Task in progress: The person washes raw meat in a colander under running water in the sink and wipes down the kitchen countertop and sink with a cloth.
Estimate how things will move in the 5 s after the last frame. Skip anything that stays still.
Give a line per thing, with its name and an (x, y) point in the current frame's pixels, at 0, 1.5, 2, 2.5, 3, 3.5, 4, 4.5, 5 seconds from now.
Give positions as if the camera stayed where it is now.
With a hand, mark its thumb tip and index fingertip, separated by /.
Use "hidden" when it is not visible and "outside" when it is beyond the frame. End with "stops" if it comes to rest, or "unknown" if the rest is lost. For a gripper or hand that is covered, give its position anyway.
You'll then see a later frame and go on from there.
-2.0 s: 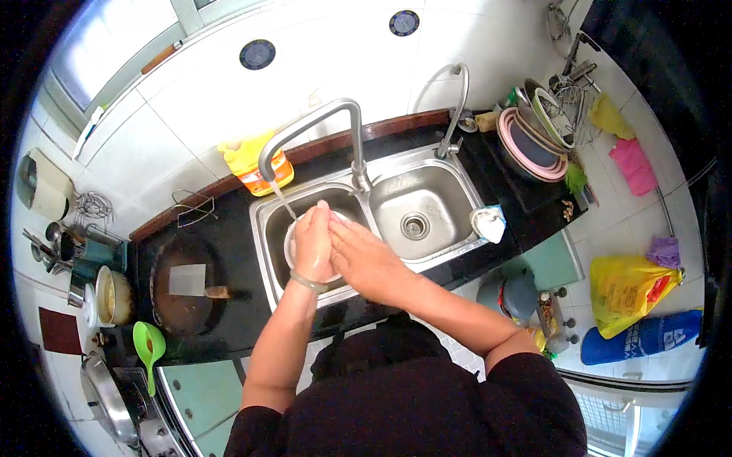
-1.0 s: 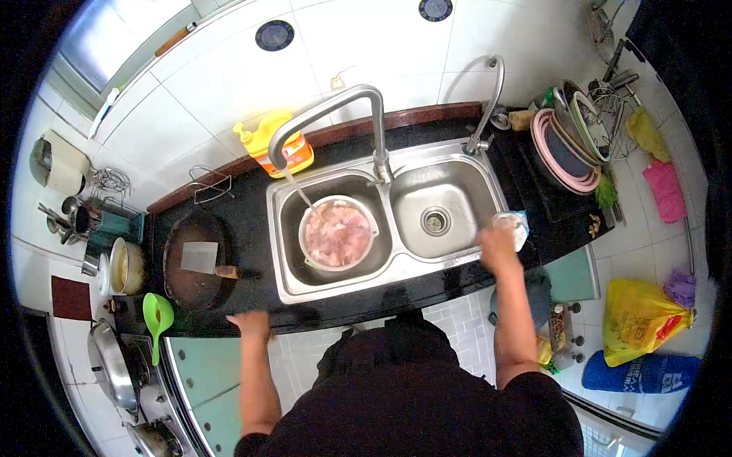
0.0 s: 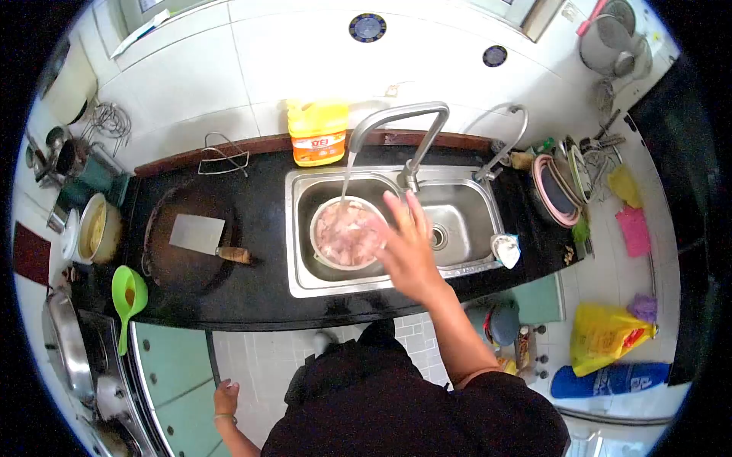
left hand: (237, 386)/(228, 380) (248, 336)/(247, 337) (255, 337)/(254, 339) (260, 329)/(258, 330) (284, 294)/(285, 293) (317, 241)/(314, 237) (320, 238)/(308, 229) (315, 234)/(309, 226) (310, 244)/(304, 240)
right hand: (383, 250)/(380, 215) (405, 211)/(401, 214) (401, 189)/(421, 181) (411, 179)/(415, 192) (405, 218)/(409, 225) (390, 228)/(391, 217) (382, 231)/(388, 225) (383, 227)/(385, 224) (395, 233)/(395, 229)

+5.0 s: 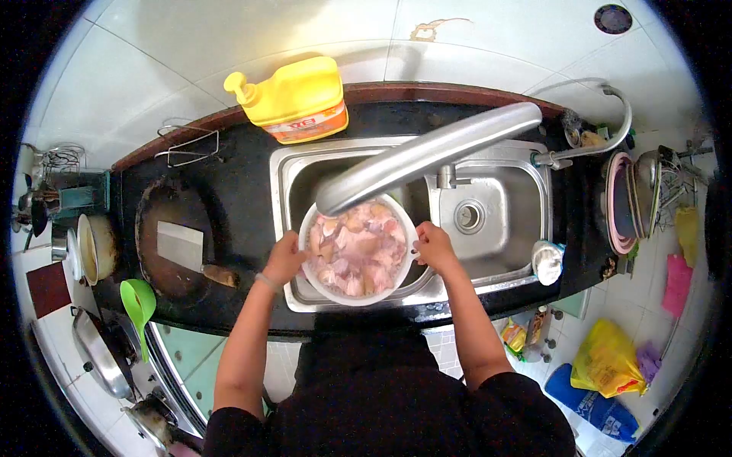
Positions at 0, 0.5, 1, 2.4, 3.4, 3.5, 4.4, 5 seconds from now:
white colander of raw meat: (357, 247) (353, 272) (360, 263) (257, 235) stops
light green plastic bowl: hidden (364, 197) (364, 197) (364, 197) (385, 230) (386, 232) (479, 215) (483, 216)
left hand: (306, 253)/(298, 248) (296, 285)/(292, 275) (303, 284)/(300, 277) (203, 238)/(198, 236) (189, 281)/(190, 277) (190, 289)/(191, 284) (199, 307)/(203, 306) (201, 275)/(202, 266)
right hand: (416, 242)/(417, 235) (424, 264)/(423, 257) (430, 256)/(428, 246) (317, 256)/(310, 236) (412, 247)/(416, 216) (425, 258)/(416, 231) (492, 252)/(493, 249) (464, 173)/(467, 170)

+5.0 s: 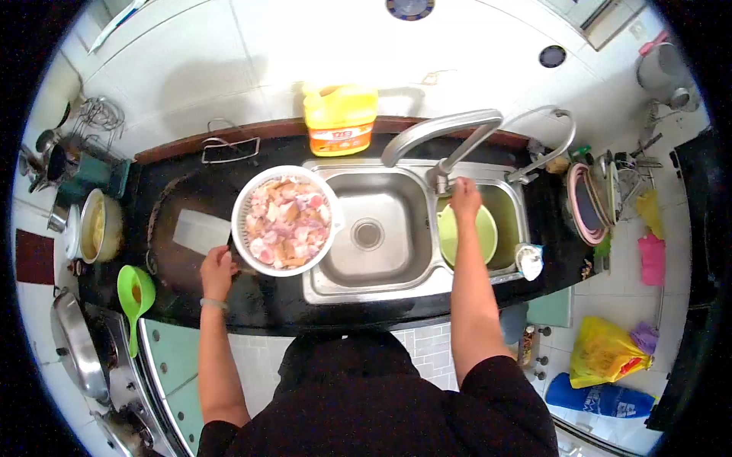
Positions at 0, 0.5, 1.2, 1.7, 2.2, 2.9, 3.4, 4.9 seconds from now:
white colander of raw meat: (285, 221) (287, 220) (457, 256) (471, 232) (457, 236) (466, 235) stops
large steel swivel faucet: (441, 123) (441, 123) (441, 123) (441, 123) (441, 123) (530, 168) stops
left hand: (228, 253)/(228, 247) (241, 241)/(238, 237) (433, 260)/(424, 256) (450, 242)/(438, 236) (405, 215)/(406, 214) (549, 225)/(548, 213) (463, 183)/(466, 178) (453, 195)/(457, 183)
right hand: (455, 180)/(457, 180) (335, 214)/(337, 202) (493, 267)/(494, 257) (501, 235)/(503, 230) (486, 244)/(491, 234) (508, 279)/(508, 270) (518, 300)/(520, 293) (516, 315)/(518, 307)

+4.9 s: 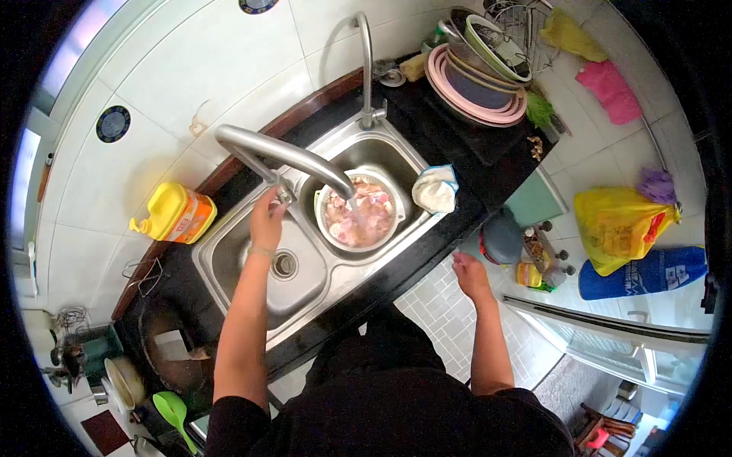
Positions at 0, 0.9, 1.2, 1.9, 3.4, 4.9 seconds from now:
white cloth with blue trim: (435, 189) (404, 237) (352, 293) (342, 307) hidden (196, 257)
cleaver with wooden handle: (177, 346) (177, 346) (177, 346) (177, 346) (175, 347) (163, 354)
left hand: (282, 207)/(279, 193) (256, 338)/(252, 330) (242, 339)/(237, 330) (234, 396)/(229, 389) (193, 349)/(198, 348) (211, 343)/(197, 333)
right hand: (455, 264)/(454, 254) (400, 260)/(389, 242) (357, 283)/(357, 273) (336, 333)/(339, 301) (254, 325)/(253, 321) (205, 274)/(199, 255)

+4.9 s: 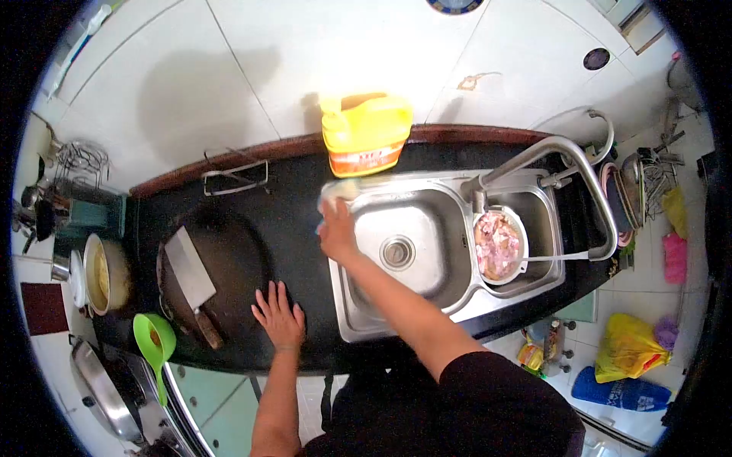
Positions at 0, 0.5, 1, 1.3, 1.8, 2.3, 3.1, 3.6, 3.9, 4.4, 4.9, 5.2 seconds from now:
white cloth with blue trim: (336, 197) (379, 316) (377, 339) (479, 324) (454, 348) (457, 315) (460, 260) (423, 282) (455, 271) (460, 303) (495, 300) (464, 255)
left hand: (293, 305)/(279, 284) (294, 307)/(283, 288) (312, 361)/(299, 347) (292, 377)/(283, 366) (396, 332)/(393, 315) (469, 306)/(468, 303) (430, 293)/(422, 293) (436, 271)/(429, 285) (425, 287)/(414, 286) (476, 311)/(471, 288) (499, 313)/(492, 299) (475, 268)/(466, 255)
right hand: (333, 221)/(339, 196) (384, 342)/(380, 329) (368, 366)/(361, 355) (457, 339)/(463, 322) (466, 323)/(454, 325) (461, 291)/(434, 291) (494, 219)/(486, 203) (412, 301)/(408, 267) (489, 270)/(473, 243) (457, 279)/(447, 264) (490, 284)/(462, 242) (459, 220)/(440, 214)

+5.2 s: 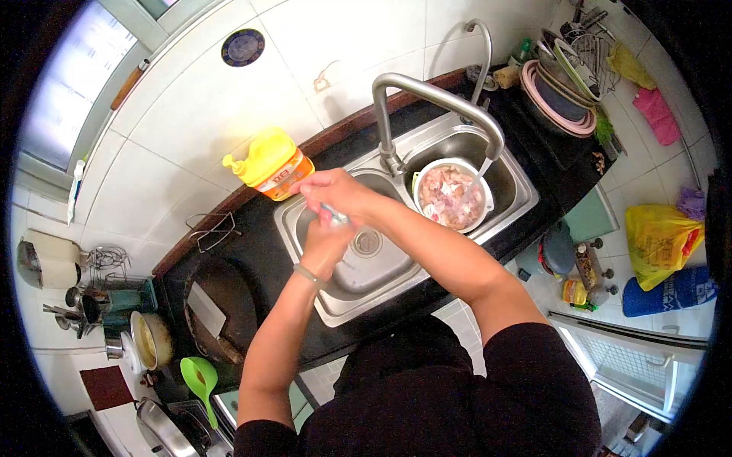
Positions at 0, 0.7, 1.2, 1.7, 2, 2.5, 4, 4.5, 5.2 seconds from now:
white cloth with blue trim: (333, 214) (328, 157) (348, 293) (337, 295) (340, 278) (306, 332) (174, 267) (161, 278) (179, 382)
green plastic scoop with spices: (199, 379) (199, 379) (199, 379) (199, 379) (199, 379) (199, 379) (199, 379) (199, 378) (203, 427)
left hand: (354, 220)/(346, 213) (340, 164)/(317, 134) (360, 310)/(341, 293) (303, 297)/(313, 289) (301, 320)/(310, 312) (278, 392)/(283, 387) (200, 419)/(207, 413) (200, 406)/(205, 401) (215, 449)/(216, 445)
right hand: (301, 191)/(292, 193) (300, 120)/(291, 133) (380, 280)/(379, 266) (369, 289)/(370, 284) (368, 244)/(356, 240) (318, 343)/(308, 332) (177, 277)/(175, 268) (165, 288)/(161, 284) (182, 381)/(176, 381)

